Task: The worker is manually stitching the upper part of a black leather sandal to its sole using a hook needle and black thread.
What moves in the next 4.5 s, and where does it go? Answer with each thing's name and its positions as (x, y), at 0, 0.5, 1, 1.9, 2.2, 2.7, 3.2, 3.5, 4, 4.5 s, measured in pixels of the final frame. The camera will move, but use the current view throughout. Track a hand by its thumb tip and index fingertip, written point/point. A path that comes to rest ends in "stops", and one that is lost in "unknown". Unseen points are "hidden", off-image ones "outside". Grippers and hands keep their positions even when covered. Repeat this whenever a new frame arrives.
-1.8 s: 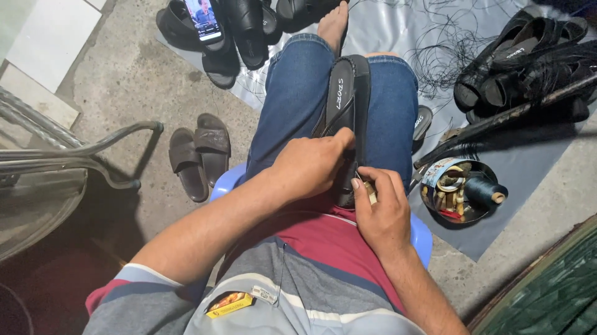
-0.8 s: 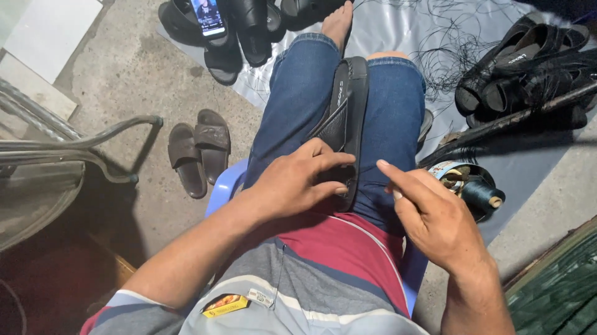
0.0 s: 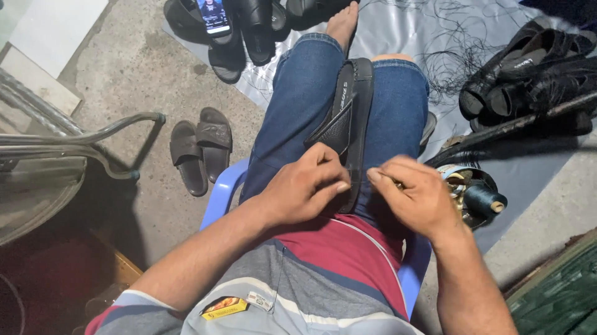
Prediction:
hook needle with brass-tipped handle: (397, 184) (389, 184) (381, 185) (391, 182) (391, 182) (413, 177) (363, 176) (362, 174) hidden hidden
black stitching thread: (362, 181) (387, 190) (356, 176) (355, 168) (353, 169) (378, 183) hidden hidden hidden hidden
left hand: (346, 184)/(348, 180) (338, 194)/(340, 191) (309, 181)/(307, 174) (328, 156)/(347, 153) (317, 160)/(339, 157) (285, 164)/(282, 146) (347, 201)/(324, 175) (348, 199)/(322, 172) (348, 201)/(324, 173) (349, 202)/(332, 169)
right hand: (371, 177)/(372, 187) (423, 184)/(425, 176) (368, 183)/(363, 176) (366, 174)/(363, 170) (367, 178)/(364, 171) (417, 192)/(406, 166) (375, 185)/(356, 172) stops

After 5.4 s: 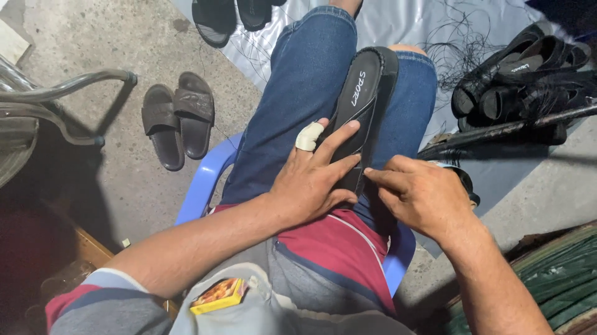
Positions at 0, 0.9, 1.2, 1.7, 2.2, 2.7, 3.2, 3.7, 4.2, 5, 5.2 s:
black leather cross-strap sandal: (362, 121) (362, 114) (363, 115) (370, 112) (386, 132) (409, 186) (408, 186) (387, 133) (358, 123) stops
hook needle with brass-tipped handle: hidden hidden hidden hidden hidden hidden hidden (397, 203) (388, 195) (373, 183) (375, 186)
black stitching thread: hidden hidden hidden hidden hidden hidden hidden hidden hidden (343, 161) (331, 165)
left hand: (354, 194)/(355, 160) (353, 187)/(358, 147) (351, 187)/(357, 150) (345, 184)/(349, 162) (351, 172)/(356, 163) (367, 227)/(372, 217) (351, 226)/(374, 222) (334, 179)/(356, 175) (342, 182)/(349, 161) (325, 172)/(335, 159) (299, 173)/(306, 170)
right hand: (380, 187)/(369, 177) (379, 183)/(369, 173) (377, 187)/(368, 175) (383, 179)/(378, 165) (391, 188)/(389, 181) (407, 213)/(403, 208) (395, 220)/(395, 213) (384, 207)/(386, 191) (374, 185)/(371, 174) (364, 183)/(368, 171) (365, 184)/(369, 173)

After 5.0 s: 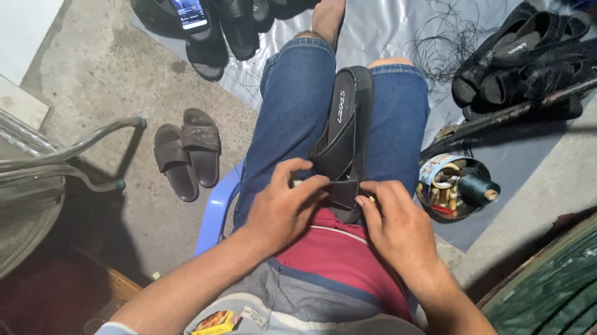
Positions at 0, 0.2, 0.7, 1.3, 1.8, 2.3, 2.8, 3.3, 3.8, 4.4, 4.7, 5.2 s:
black leather cross-strap sandal: (343, 141) (345, 144) (350, 140) (349, 140) (348, 143) (345, 144) (343, 144) (339, 148) stops
hook needle with brass-tipped handle: (369, 197) (372, 200) (377, 200) (374, 205) (380, 205) (386, 206) (392, 207) (376, 210) (383, 206) (391, 202) stops
black stitching thread: (336, 181) (326, 186) hidden hidden hidden (382, 198) (365, 199) (353, 199) (389, 199) (362, 200) (358, 195) (356, 193)
left hand: (321, 195)/(327, 181) (296, 199)/(303, 194) (355, 191)/(364, 184) (339, 175)/(349, 174) (328, 182)/(357, 177) (327, 184)/(350, 170) (355, 201)/(358, 194) (339, 216)/(343, 209) (333, 218)/(338, 211) (291, 228)/(310, 238) (337, 228)/(333, 183) (324, 192)/(340, 181)
right hand: (361, 199)/(363, 187) (362, 200)/(364, 188) (367, 201)/(367, 187) (364, 199)/(366, 187) (376, 213)/(367, 196) (423, 215)/(402, 183) (370, 217)/(372, 174) (364, 214)/(364, 208) (526, 194)/(501, 173) (370, 197)/(367, 191) (369, 199)/(365, 193) (368, 197)/(362, 189)

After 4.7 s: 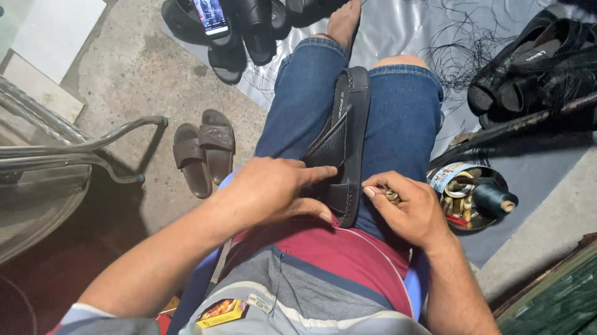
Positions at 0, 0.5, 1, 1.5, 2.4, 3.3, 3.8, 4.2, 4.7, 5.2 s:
hook needle with brass-tipped handle: (390, 195) (392, 196) (366, 192) (361, 192) hidden (367, 202) stops
left hand: (332, 215)/(333, 174) (323, 182)/(340, 173) (333, 196)/(331, 183) (335, 190)/(330, 185) (345, 190)/(342, 189) (307, 190)/(307, 168) (305, 202)/(310, 199) (332, 187)/(345, 181) (333, 197)/(353, 188) (327, 178)/(332, 173)
right hand: (368, 192)/(364, 186) (367, 190)/(361, 182) (387, 205)/(360, 186) (380, 202)/(355, 186) (369, 206)/(363, 199) (357, 204)/(359, 190) (362, 203)/(360, 191) (363, 203)/(361, 189) (361, 203)/(362, 189) (357, 202)/(360, 185)

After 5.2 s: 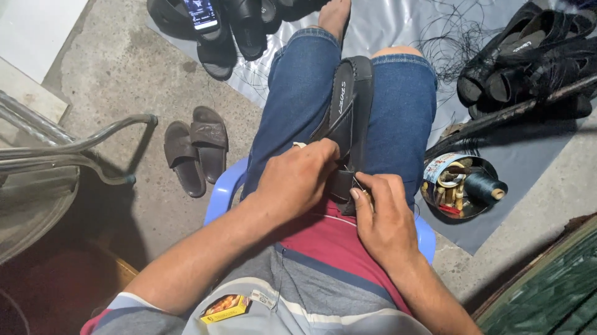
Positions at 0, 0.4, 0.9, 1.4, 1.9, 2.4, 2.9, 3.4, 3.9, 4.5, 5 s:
hook needle with brass-tipped handle: (364, 190) (364, 196) (357, 189) (405, 190) (400, 178) (408, 187) (389, 180) (384, 175) (390, 178) (401, 227) (383, 184)
black stitching thread: hidden hidden hidden (379, 187) (362, 166) (354, 178) (350, 177) (350, 170) (352, 171) (360, 198) hidden
left hand: (327, 169)/(332, 163) (338, 166)/(346, 166) (329, 174)/(348, 167) (352, 187)/(365, 157) (354, 171)/(356, 167) (336, 194)/(339, 188) (315, 186)/(311, 173) (262, 117)/(285, 118) (315, 157)/(331, 146) (195, 122)/(190, 134) (341, 197)/(330, 173)
right hand: (357, 192)/(360, 175) (357, 194)/(362, 181) (361, 199)/(357, 183) (419, 199)/(395, 167) (372, 179)/(367, 172) (396, 190)/(389, 186) (391, 190)/(390, 167) (363, 171)/(358, 164) (364, 168)/(360, 164) (380, 229)/(377, 224) (392, 193)/(371, 175)

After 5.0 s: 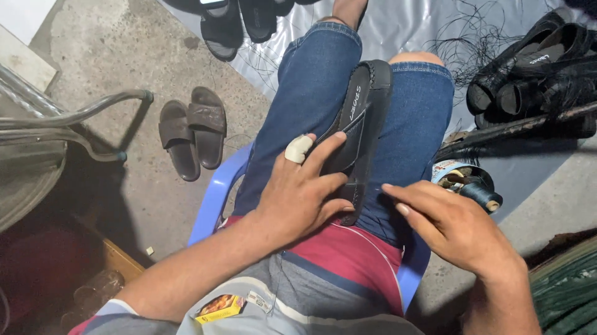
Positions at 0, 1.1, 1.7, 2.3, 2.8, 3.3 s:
black leather cross-strap sandal: (362, 138) (362, 138) (364, 135) (365, 132) (365, 132) (381, 130)
hook needle with brass-tipped handle: (396, 201) (371, 190) hidden hidden hidden (382, 188)
left hand: (350, 209)/(341, 183) (353, 210)/(329, 188) (358, 207)/(357, 172) (360, 199)/(356, 169) (357, 203)/(355, 168) (344, 202)/(359, 167)
right hand: (404, 212)/(384, 190) (393, 200)/(366, 185) (384, 201)/(371, 183) (387, 197)/(376, 187) (375, 200)/(367, 188) (392, 194)/(386, 183)

